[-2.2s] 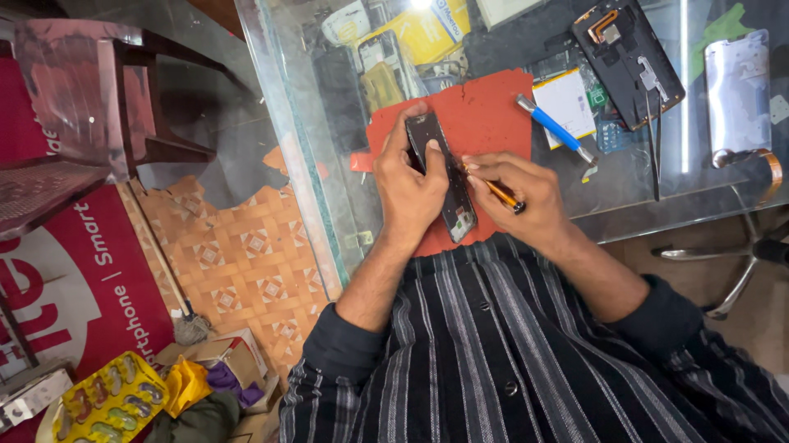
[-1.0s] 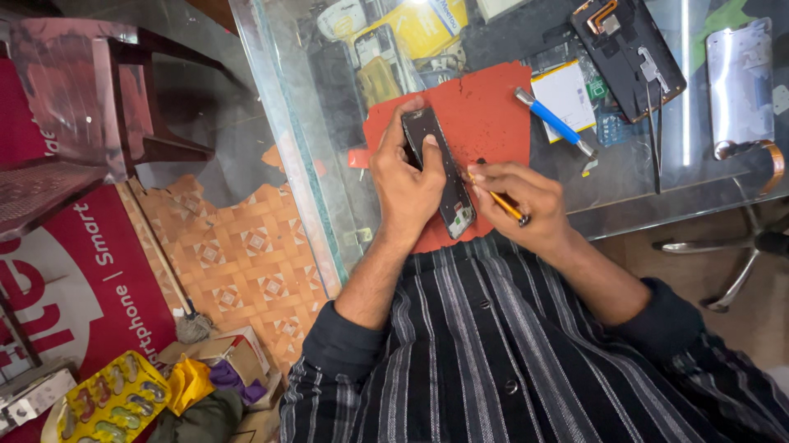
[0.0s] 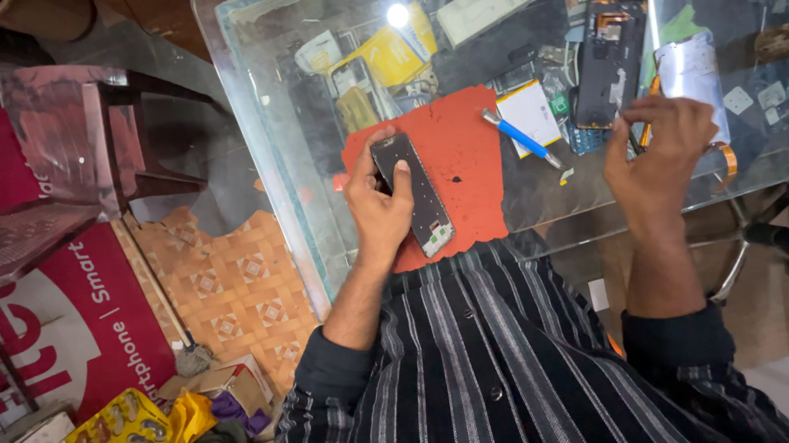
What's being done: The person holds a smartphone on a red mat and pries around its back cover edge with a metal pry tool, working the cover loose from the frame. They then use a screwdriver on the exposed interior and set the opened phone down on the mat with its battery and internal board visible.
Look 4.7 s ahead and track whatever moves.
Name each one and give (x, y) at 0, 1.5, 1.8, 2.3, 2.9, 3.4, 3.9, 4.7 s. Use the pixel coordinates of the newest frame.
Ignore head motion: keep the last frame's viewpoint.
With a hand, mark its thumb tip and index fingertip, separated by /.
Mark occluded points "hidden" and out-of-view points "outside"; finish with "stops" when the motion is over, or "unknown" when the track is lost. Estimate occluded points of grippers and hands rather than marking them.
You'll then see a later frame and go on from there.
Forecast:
opened smartphone body: (413, 194) (430, 192) (427, 192) (414, 183) (418, 180) (425, 180) (431, 178) (431, 173)
metal tweezers: (632, 139) (431, 146) (434, 156) (463, 154) (446, 131) (441, 135) (447, 135) (456, 136)
left hand: (400, 164)/(386, 130) (416, 161)/(399, 124) (414, 159)/(397, 122) (408, 149)/(396, 112) (413, 147)/(402, 108) (421, 146)/(415, 109) (427, 142)/(417, 104) (425, 139)/(419, 103)
right hand: (608, 129)/(618, 123) (449, 164)/(438, 150) (451, 174)/(440, 159) (466, 161)/(454, 141) (461, 148)/(446, 134) (456, 144)/(447, 136) (453, 155)/(453, 150) (481, 150)/(460, 135)

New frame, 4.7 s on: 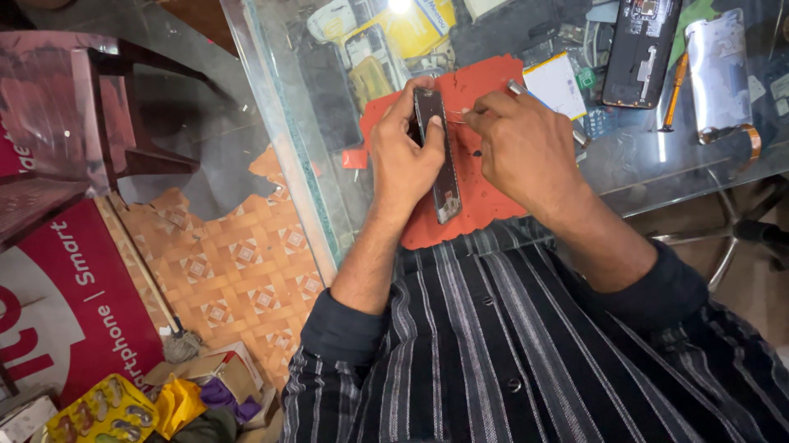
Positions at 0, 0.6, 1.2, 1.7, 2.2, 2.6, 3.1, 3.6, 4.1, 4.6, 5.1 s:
opened smartphone body: (438, 155) (438, 158) (438, 157) (439, 157) (438, 157) (439, 155) (411, 154) (408, 173) (418, 173) (419, 175) (394, 145)
metal tweezers: (469, 113) (476, 119) (472, 121) (466, 121) (460, 125) (463, 133) (631, 90) (644, 94) stops
blue-handled pry tool: (520, 92) (520, 92) (520, 92) (520, 92) (520, 92) (520, 92) (520, 92) (552, 104) (455, 115) (465, 159) (467, 204)
left hand: (432, 119)/(428, 81) (432, 123)/(426, 81) (432, 121)/(426, 82) (432, 120)/(426, 80) (432, 122)/(427, 82) (433, 119)/(422, 79) (400, 120)/(390, 102) (399, 128)/(389, 119) (405, 128)/(401, 121) (407, 130)/(402, 126) (376, 121)/(359, 104)
right hand: (490, 132)/(469, 116) (481, 145)/(461, 121) (478, 147)/(461, 125) (479, 148)/(460, 127) (477, 151)/(462, 128) (482, 160)/(465, 138) (625, 111)/(628, 93) (532, 139)/(538, 120) (458, 145)/(443, 121) (472, 186)/(460, 165) (467, 237)/(458, 214)

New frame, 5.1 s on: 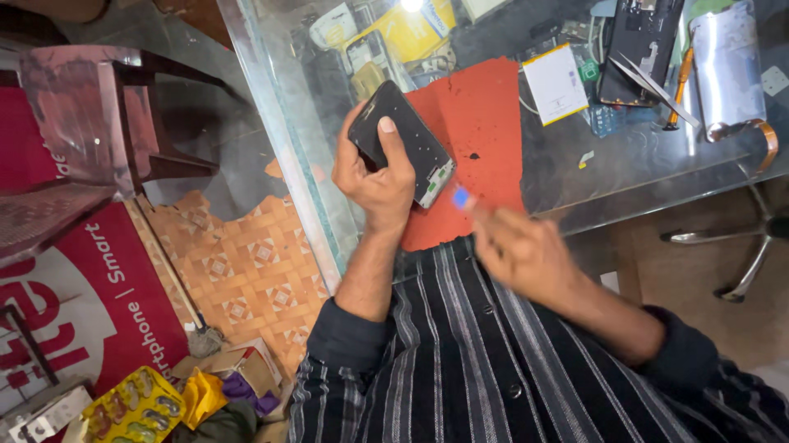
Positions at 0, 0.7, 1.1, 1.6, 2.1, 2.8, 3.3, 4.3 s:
opened smartphone body: (402, 143) (418, 144) (421, 145) (422, 137) (415, 138) (397, 189) (419, 177) (405, 153)
blue-handled pry tool: (467, 206) (502, 151) (469, 144) (461, 218) (604, 78) (616, 17) (683, 8) outside
black phone back cover: (640, 46) (640, 46) (640, 46) (640, 46) (640, 46) outside (609, 56) (609, 56)
white phone battery: (555, 84) (555, 84) (555, 84) (555, 84) (555, 84) (555, 84) (555, 84) (516, 46)
left hand: (384, 119)/(366, 102) (409, 174)/(377, 151) (420, 177)/(411, 177) (422, 167)/(411, 172) (404, 173)/(375, 147) (366, 135)/(400, 115) (370, 120)/(435, 116) (404, 168)/(390, 105)
right hand: (478, 236)/(468, 213) (503, 163)/(498, 136) (472, 164)/(467, 139) (467, 236)/(456, 211) (610, 118)/(606, 98) (578, 63)/(596, 40) (656, 68)/(663, 51) (517, 98)/(554, 78)

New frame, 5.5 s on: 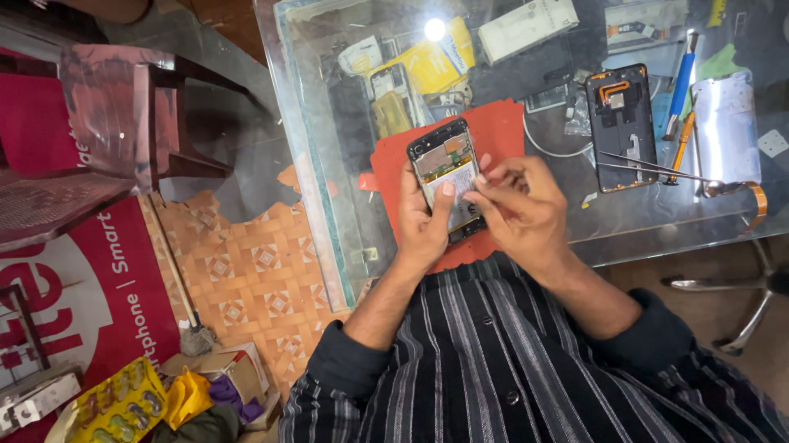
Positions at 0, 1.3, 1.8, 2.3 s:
opened smartphone body: (450, 181) (493, 191) (500, 189) (473, 185)
white phone battery: (454, 197) (491, 214) (498, 210) (469, 201)
left hand: (449, 182)/(431, 145) (481, 210)/(475, 168) (487, 210)/(480, 167) (465, 180)/(434, 146)
right hand: (471, 194)/(477, 175) (482, 194)/(495, 159) (489, 196)/(506, 163) (480, 164)/(485, 135)

